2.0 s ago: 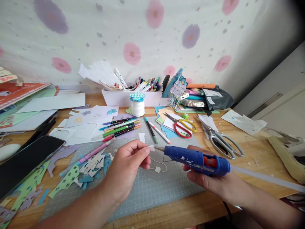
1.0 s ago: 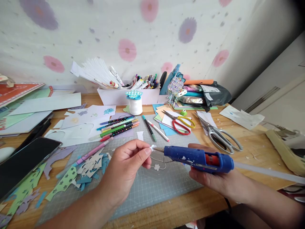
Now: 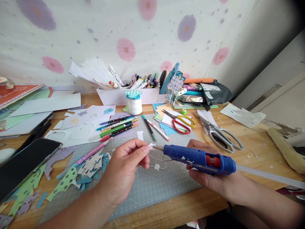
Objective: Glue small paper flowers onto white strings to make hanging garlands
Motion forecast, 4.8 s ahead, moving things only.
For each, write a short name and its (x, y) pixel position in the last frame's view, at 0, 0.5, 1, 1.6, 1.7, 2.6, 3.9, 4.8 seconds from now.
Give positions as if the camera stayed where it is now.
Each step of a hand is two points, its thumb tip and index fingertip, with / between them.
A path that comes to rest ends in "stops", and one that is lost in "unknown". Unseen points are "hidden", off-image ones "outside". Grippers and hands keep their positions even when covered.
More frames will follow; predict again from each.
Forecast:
blue hot glue gun: (200, 160) (201, 160) (201, 160) (200, 163) (198, 164) (261, 132) (263, 145) (263, 145)
white string with a blue paper flower: (158, 167) (158, 167) (158, 167) (158, 167) (158, 167) (158, 167) (166, 159) (155, 170)
left hand: (150, 147)/(150, 155) (150, 148)/(150, 155) (150, 147)/(149, 155) (151, 149)/(151, 154) (151, 148)/(152, 155) (156, 150)/(153, 154) stops
right hand: (190, 172)/(191, 173) (190, 171)/(191, 178) (190, 170)/(187, 171) (193, 172)/(204, 175) (194, 173)/(203, 176) (256, 137)/(261, 142) (166, 147)/(169, 150) (154, 147)/(159, 152)

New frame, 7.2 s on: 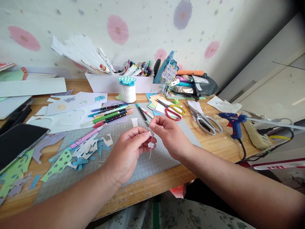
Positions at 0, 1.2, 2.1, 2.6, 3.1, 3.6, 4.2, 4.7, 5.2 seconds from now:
left hand: (151, 131)/(151, 138) (153, 136)/(151, 139) (153, 136)/(152, 141) (152, 135)/(150, 143) (152, 138)/(151, 142) (151, 139)/(151, 144) stops
right hand: (149, 123)/(152, 129) (153, 124)/(155, 129) (151, 128)/(156, 122) (151, 127)/(156, 126) (155, 137)/(153, 130) (154, 138)/(152, 129) (155, 135)/(156, 129) (154, 137)/(155, 129) (154, 136)/(154, 127)

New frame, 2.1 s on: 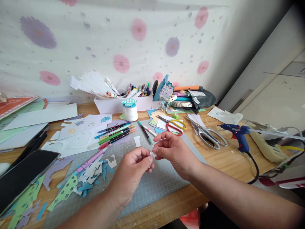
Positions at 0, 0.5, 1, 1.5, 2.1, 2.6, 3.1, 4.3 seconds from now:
right hand: (151, 150)/(157, 142) (152, 149)/(156, 146) (157, 158)/(154, 151) (156, 158)/(153, 150) (157, 156)/(157, 150) (156, 158)/(156, 150) (155, 157)/(155, 148) (159, 156)/(158, 149)

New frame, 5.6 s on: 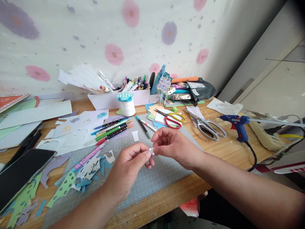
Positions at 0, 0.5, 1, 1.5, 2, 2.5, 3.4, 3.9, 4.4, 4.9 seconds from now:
white string with a blue paper flower: (149, 161) (149, 160) (153, 162) (151, 170) (153, 168) (154, 164) (153, 168) stops
small magenta paper flower with white back: (152, 151) (152, 149) (158, 154) (159, 162) (157, 165) (159, 157) (160, 154) (160, 154) hidden hidden
tiny pale paper flower: hidden hidden hidden hidden hidden hidden hidden (180, 146) (169, 152) (162, 152)
left hand: (151, 152)/(152, 161) (154, 151)/(154, 159) (161, 154)/(157, 162) (155, 169)/(152, 173) (152, 175)/(157, 169) (152, 177)/(155, 175) (149, 154)/(153, 153) (148, 151)/(150, 146) (173, 150)/(171, 150) (164, 151)/(163, 153)
right hand: (153, 153)/(154, 142) (153, 152)/(158, 141) (159, 154)/(163, 147) (166, 152)/(162, 155) (163, 150)/(160, 153) (168, 147)/(165, 151) (178, 153)/(178, 155) (180, 144)/(181, 146) (174, 150)/(171, 155) (170, 154)/(164, 155)

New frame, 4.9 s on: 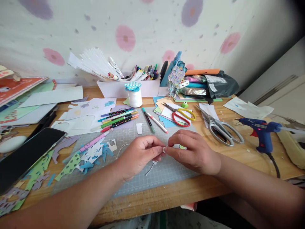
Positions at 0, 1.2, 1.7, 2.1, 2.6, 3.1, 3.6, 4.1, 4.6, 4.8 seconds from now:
white string with a blue paper flower: (154, 163) (155, 160) (171, 153) (175, 162) (150, 145) (154, 149) (155, 148) (155, 148) hidden hidden
small magenta paper flower with white back: hidden (162, 152) (175, 151) (178, 150) (157, 138) (162, 146) (162, 145) hidden hidden hidden
tiny pale paper flower: (164, 149) (159, 141) (163, 143) (162, 143) (150, 131) (150, 139) (154, 140) (172, 145) hidden hidden
left hand: (166, 149)/(165, 151) (159, 139)/(157, 142) (164, 142)/(161, 143) (164, 142)/(160, 143) (151, 130)/(148, 133) (149, 138)/(147, 141) (154, 139)/(151, 142) (169, 143)/(170, 147) (175, 145)/(176, 150) (178, 146)/(182, 151)
right hand: (173, 153)/(166, 153) (173, 141)/(172, 143) (174, 136)/(173, 137) (178, 126)/(177, 127) (169, 130)/(170, 130) (176, 134)/(172, 136) (186, 147)/(183, 148) (184, 151)/(181, 148) (191, 142)/(188, 144) (191, 141)/(188, 143)

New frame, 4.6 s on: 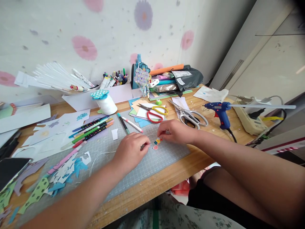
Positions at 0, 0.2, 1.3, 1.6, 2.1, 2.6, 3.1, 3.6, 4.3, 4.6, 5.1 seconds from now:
white string with a blue paper flower: hidden hidden (135, 147) (135, 146) (136, 146) (132, 149) (141, 141) (143, 143) (117, 163) (115, 166) (109, 172)
small magenta paper flower with white back: hidden hidden (146, 142) (146, 142) (145, 141) (142, 142) hidden hidden hidden hidden (119, 157)
left hand: (147, 144)/(149, 148) (150, 144)/(155, 147) (135, 148)/(136, 146) (134, 148)/(135, 147) (132, 149)/(131, 151) (129, 150)/(126, 154) (143, 143)/(142, 142) (143, 144)/(141, 146) (118, 144)/(121, 147) (110, 156)/(114, 155) (121, 148)/(124, 157)
right hand: (162, 136)/(159, 140) (162, 135)/(159, 139) (150, 135)/(146, 136) (150, 136)/(148, 138) (152, 133)/(152, 136) (148, 138)/(147, 141) (147, 138)/(146, 141) (149, 140)/(148, 143) (128, 149)/(126, 140) (125, 148)/(122, 154) (134, 150)/(127, 154)

